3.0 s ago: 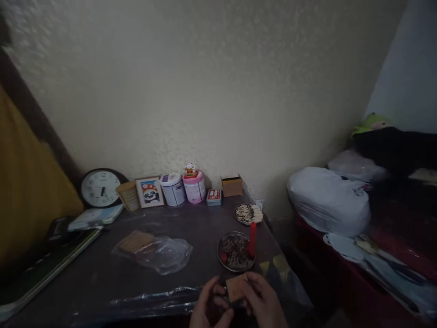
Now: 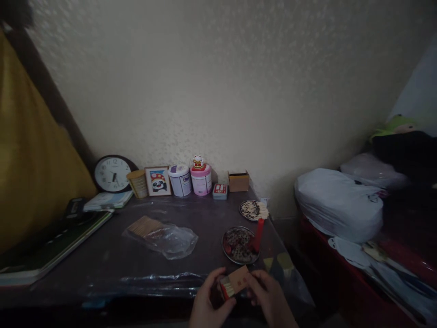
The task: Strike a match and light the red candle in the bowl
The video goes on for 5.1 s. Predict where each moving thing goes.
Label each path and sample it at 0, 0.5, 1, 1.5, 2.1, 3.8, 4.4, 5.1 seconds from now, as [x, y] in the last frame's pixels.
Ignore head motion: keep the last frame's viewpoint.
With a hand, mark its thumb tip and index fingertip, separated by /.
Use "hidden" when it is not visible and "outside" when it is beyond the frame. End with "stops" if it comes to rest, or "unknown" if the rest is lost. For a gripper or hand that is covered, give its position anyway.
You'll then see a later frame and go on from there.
small brown matchbox: [236, 282] [233, 291] [232, 299] [230, 302] [231, 303] [243, 311] [233, 298] [239, 293]
left hand: [232, 300]/[228, 271] [235, 307]/[234, 283] [235, 312]/[240, 290] [236, 312]/[243, 292] [236, 314]/[242, 290] [241, 298]/[244, 287] [227, 284]/[231, 281] [229, 287]/[239, 279]
right hand: [244, 273]/[244, 281] [246, 283]/[239, 281] [240, 297]/[231, 291] [242, 300]/[232, 299] [242, 303]/[231, 299] [245, 269]/[244, 280] [235, 283]/[232, 293] [246, 274]/[241, 284]

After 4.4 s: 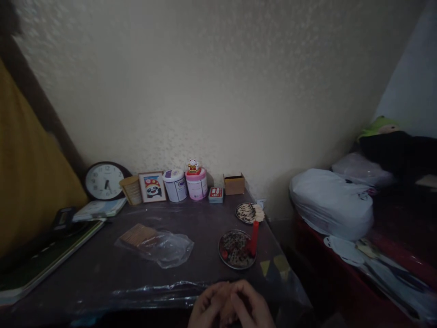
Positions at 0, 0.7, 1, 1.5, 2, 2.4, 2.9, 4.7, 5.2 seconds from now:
small brown matchbox: [229, 305] [235, 300] [227, 297] [230, 295] [230, 292] [230, 293] [229, 291] [223, 284] [225, 287]
left hand: [223, 291]/[228, 287] [225, 293]/[235, 285] [217, 288]/[221, 278] [222, 293]/[227, 281] [226, 297]/[231, 286] [226, 301]/[232, 288] [218, 287]/[226, 283] [214, 287]/[222, 281] [223, 296]/[229, 284]
right hand: [230, 289]/[228, 300] [241, 279]/[237, 289] [234, 285]/[231, 295] [237, 284]/[230, 291] [239, 283]/[234, 294] [238, 284]/[234, 296] [242, 278]/[236, 286] [241, 283]/[235, 282] [241, 286]/[236, 282]

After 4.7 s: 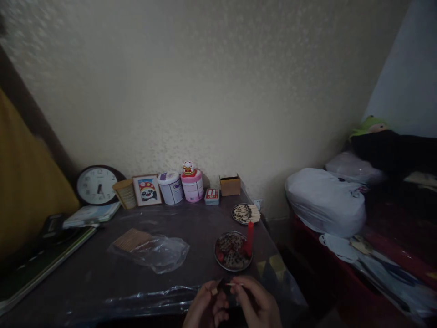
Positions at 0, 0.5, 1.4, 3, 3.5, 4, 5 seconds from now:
small brown matchbox: [218, 287] [220, 290] [218, 288] hidden [176, 265] stops
wooden matchstick: [230, 285] [230, 287] [231, 289] [237, 273] [243, 265] [240, 261] [238, 260]
left hand: [209, 290]/[218, 284] [218, 299]/[224, 287] [216, 302]/[215, 279] unknown
right hand: [235, 286]/[230, 284] [235, 288]/[231, 285] [237, 292]/[232, 290] [246, 272]/[239, 275] [251, 260]/[246, 269] [247, 257]/[245, 266] [243, 253]/[246, 268]

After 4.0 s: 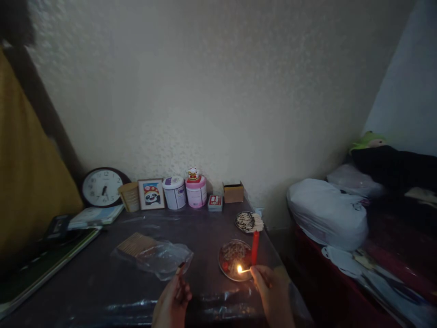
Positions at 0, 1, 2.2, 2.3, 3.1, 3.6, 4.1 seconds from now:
wooden matchstick: [246, 271] [243, 269] [236, 264] [235, 264] [231, 259] stops
right hand: [253, 267]/[250, 276] [249, 263]/[251, 278] [243, 263]/[240, 265] [241, 263]/[238, 264] [238, 259]/[235, 264] [235, 259]/[232, 265] [233, 260]/[231, 267]

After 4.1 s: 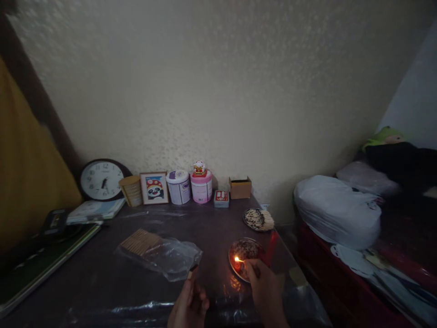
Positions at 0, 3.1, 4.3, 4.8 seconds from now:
wooden matchstick: [241, 261] [278, 236] [283, 235] [288, 238]
right hand: [247, 262]/[244, 268] [287, 245]/[282, 247] [293, 243]/[287, 246] [298, 245]/[293, 247]

